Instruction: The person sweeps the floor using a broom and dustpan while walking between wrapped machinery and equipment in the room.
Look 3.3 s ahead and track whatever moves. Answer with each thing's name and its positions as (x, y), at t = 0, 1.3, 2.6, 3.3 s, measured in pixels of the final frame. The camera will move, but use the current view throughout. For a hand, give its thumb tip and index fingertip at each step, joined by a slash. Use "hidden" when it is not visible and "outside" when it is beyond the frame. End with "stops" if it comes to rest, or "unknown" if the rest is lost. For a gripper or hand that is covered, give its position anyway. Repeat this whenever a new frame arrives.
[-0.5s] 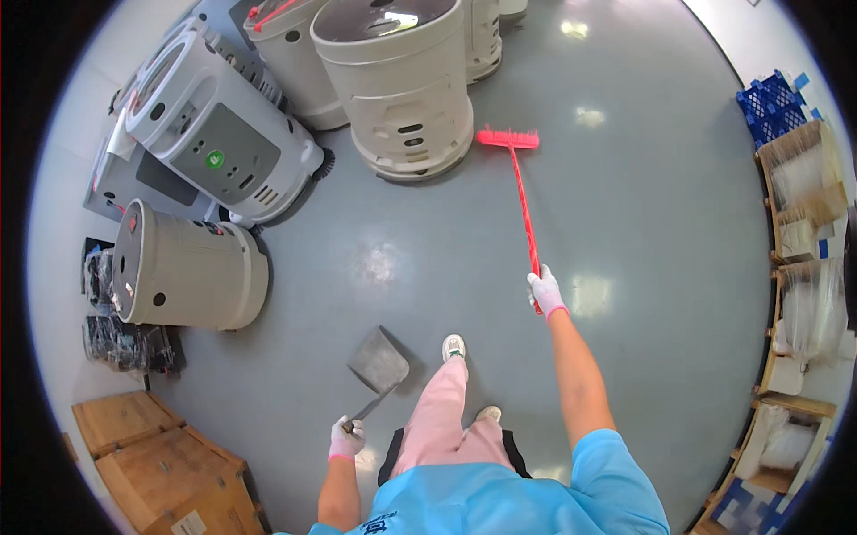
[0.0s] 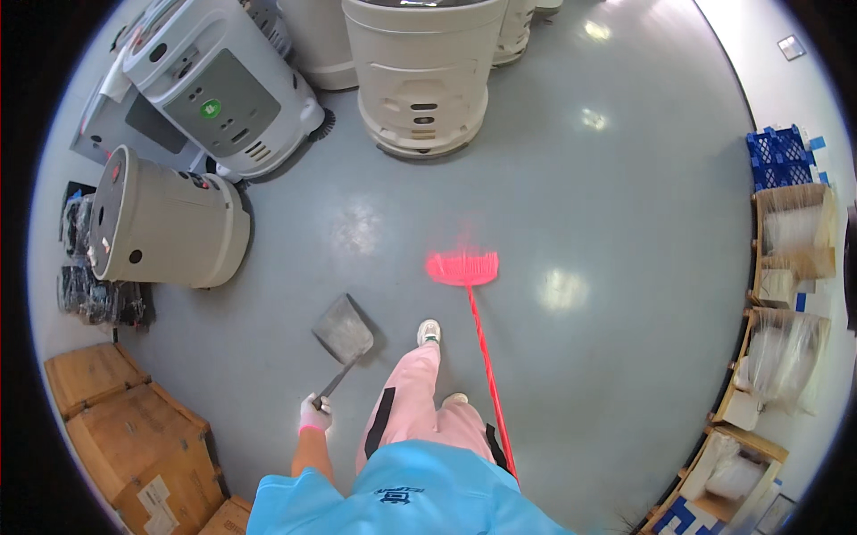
red broom with pink head: (478, 328) (457, 375) (374, 287) (301, 243)
gray long-handled dustpan: (344, 336) (337, 415) (289, 355) (300, 367)
left hand: (314, 393)/(317, 396) (331, 433)/(331, 437) (295, 419)/(298, 417) (314, 429)/(318, 433)
right hand: (513, 490)/(519, 492) (533, 488)/(541, 483) (471, 419)/(483, 431) (392, 313)/(408, 320)

